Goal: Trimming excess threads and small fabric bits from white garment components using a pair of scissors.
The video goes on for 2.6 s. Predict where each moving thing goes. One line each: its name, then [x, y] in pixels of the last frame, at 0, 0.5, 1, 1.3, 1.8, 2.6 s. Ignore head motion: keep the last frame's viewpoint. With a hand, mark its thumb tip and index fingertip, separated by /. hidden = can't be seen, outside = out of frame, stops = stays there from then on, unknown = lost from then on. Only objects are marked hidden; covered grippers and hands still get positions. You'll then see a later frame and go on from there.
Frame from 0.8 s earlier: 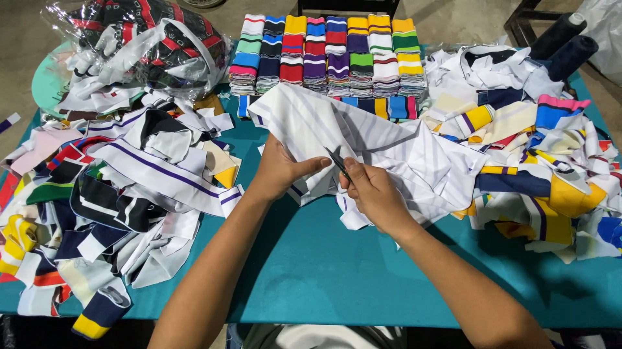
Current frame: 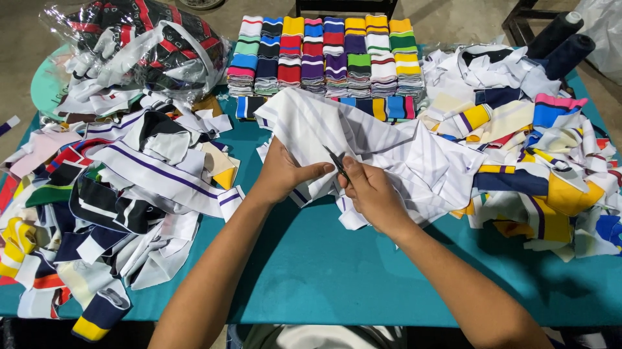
left hand: [326, 167]/[294, 117] [332, 170]/[303, 116] [342, 175]/[315, 120] [338, 174]/[316, 121] [337, 173]/[310, 123] [339, 177]/[321, 125]

